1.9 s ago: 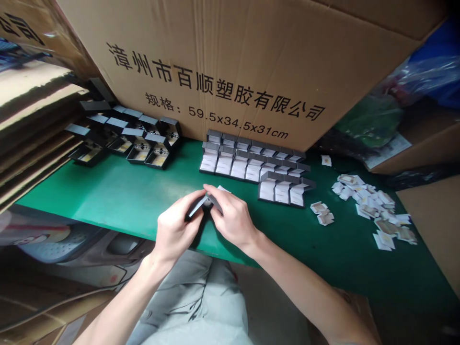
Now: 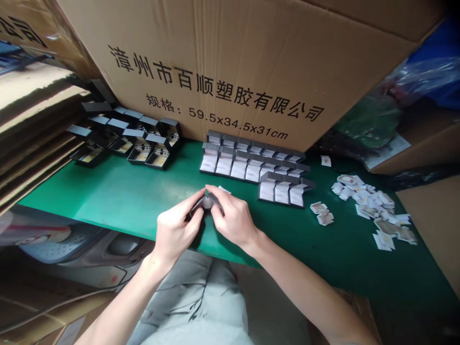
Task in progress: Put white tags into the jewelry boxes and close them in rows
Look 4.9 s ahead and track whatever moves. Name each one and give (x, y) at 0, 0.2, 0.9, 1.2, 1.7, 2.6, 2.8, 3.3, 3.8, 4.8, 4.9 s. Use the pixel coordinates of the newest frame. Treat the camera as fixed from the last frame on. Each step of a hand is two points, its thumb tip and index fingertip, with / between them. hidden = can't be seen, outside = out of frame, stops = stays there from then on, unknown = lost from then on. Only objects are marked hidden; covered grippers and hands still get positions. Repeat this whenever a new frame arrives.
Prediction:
black hinged jewelry box: (205, 201) (205, 201) (205, 202) (204, 202) (184, 186) (195, 193) (201, 195) stops
flat white insert card: (224, 190) (224, 190) (224, 190) (224, 190) (221, 194) (205, 192) (206, 193) (206, 193) (210, 191) (214, 197) (214, 197)
left hand: (200, 206)/(205, 193) (199, 205)/(205, 194) (197, 206)/(205, 195) (196, 205)/(202, 193) (182, 187)/(174, 179) (205, 207)/(181, 188) (209, 215)/(187, 192) (211, 217)/(189, 194) (213, 219)/(194, 196) (201, 205)/(197, 190) (200, 203)/(197, 189)
right hand: (216, 203)/(204, 188) (215, 204)/(204, 189) (216, 204)/(205, 189) (211, 204)/(204, 189) (219, 193)/(218, 189) (217, 198)/(206, 195) (216, 199)/(206, 199) (216, 200)/(206, 201) (219, 196)/(211, 194) (214, 199)/(209, 182) (213, 199)/(208, 185)

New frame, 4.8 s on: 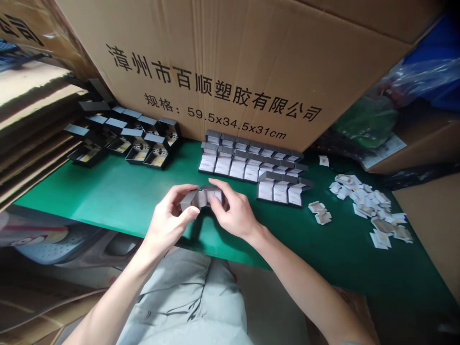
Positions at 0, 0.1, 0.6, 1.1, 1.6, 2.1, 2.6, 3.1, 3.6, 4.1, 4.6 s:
black hinged jewelry box: (201, 197) (201, 197) (202, 197) (206, 189) (199, 188) (199, 188) (187, 181) (188, 180) (186, 180) (200, 189) (204, 193)
flat white insert card: (213, 196) (212, 196) (213, 194) (215, 183) (210, 180) (208, 178) (196, 170) (194, 170) (189, 171) hidden hidden
white folding box liner: (320, 213) (320, 213) (320, 213) (320, 213) (320, 210) (273, 228) (217, 198) (218, 199) (212, 211) (211, 200) (207, 199)
left hand: (199, 204)/(196, 189) (198, 203)/(196, 189) (202, 204)/(198, 187) (206, 204)/(198, 182) (199, 197)/(193, 180) (195, 201)/(190, 178) (187, 193)/(176, 174) (185, 190)/(177, 173) (187, 191)/(177, 170) (207, 210)/(193, 176) (209, 214)/(202, 182)
right hand: (212, 198)/(208, 181) (211, 198)/(207, 184) (215, 194)/(211, 181) (216, 188)/(219, 167) (317, 206)/(321, 201) (263, 231)/(265, 228) (221, 187)/(217, 186) (215, 208)/(217, 195) (213, 222)/(212, 207) (210, 207)/(212, 196) (210, 207)/(205, 197)

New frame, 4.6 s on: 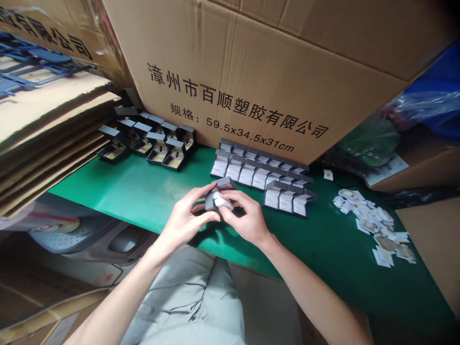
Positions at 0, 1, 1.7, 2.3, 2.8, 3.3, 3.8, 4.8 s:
black hinged jewelry box: (218, 195) (220, 193) (221, 198) (220, 200) (223, 199) (221, 200) (221, 199) (222, 209)
left hand: (222, 214)/(216, 185) (220, 206)/(216, 184) (220, 208)/(213, 188) (209, 209)/(211, 193) (212, 206)/(215, 187) (208, 198)/(210, 189) (220, 212)/(217, 188) (221, 214)/(215, 186)
right hand: (223, 208)/(218, 199) (225, 207)/(217, 197) (222, 213)/(217, 204) (217, 218)/(212, 206) (220, 215)/(213, 205) (224, 212)/(213, 202) (226, 208)/(221, 199) (223, 214)/(222, 201)

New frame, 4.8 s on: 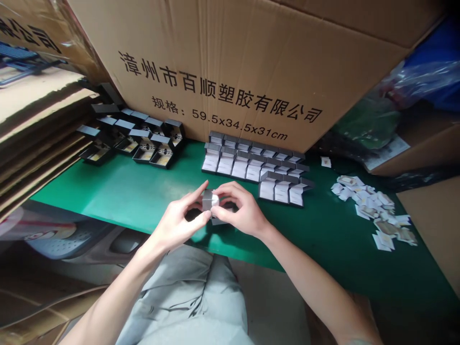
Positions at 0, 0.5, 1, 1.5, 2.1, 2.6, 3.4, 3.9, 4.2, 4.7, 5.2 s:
black hinged jewelry box: (213, 205) (215, 205) (217, 206) (217, 207) (215, 205) (215, 205) (215, 204) (215, 207) (214, 208) (210, 217) (208, 214)
white folding box liner: (215, 201) (216, 201) (217, 202) (217, 203) (212, 203) (216, 204) (212, 203) (215, 206) (213, 205) (210, 216) (209, 210)
left hand: (212, 211)/(206, 182) (214, 213)/(208, 182) (216, 216)/(210, 183) (217, 215)/(212, 186) (209, 216)/(209, 184) (213, 215)/(210, 185) (212, 209)/(206, 181) (212, 208)/(202, 180) (210, 203)/(203, 179) (209, 202)/(212, 191) (208, 203)/(209, 186)
right hand: (214, 211)/(212, 197) (214, 210)/(212, 195) (214, 213)/(216, 197) (215, 208)/(214, 199) (209, 214)/(212, 202) (218, 209)/(214, 208) (218, 207)/(210, 200) (218, 200)/(216, 195) (218, 199)/(216, 187) (212, 208)/(210, 196) (211, 208)/(210, 193)

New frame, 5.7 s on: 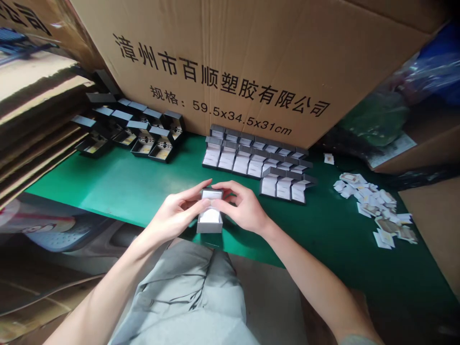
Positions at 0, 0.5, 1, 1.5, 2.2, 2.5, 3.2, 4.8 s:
black hinged jewelry box: (211, 212) (207, 213) (212, 209) (211, 206) (203, 186) (198, 196) (213, 193) (253, 179)
white folding box liner: (211, 208) (208, 208) (212, 204) (211, 201) (207, 189) (200, 201) (212, 197) (253, 182)
left hand: (210, 201)/(209, 182) (208, 196)/(210, 189) (210, 202)/(211, 182) (206, 197)/(207, 177) (198, 188)/(195, 174) (200, 187)/(201, 176) (199, 186)/(200, 174) (197, 248)/(208, 245)
right hand: (212, 203)/(211, 190) (213, 199)/(209, 191) (217, 194)/(215, 187) (217, 193)/(218, 186) (208, 209)/(215, 187) (206, 216)/(207, 210) (208, 209)/(217, 212) (249, 196)/(253, 202)

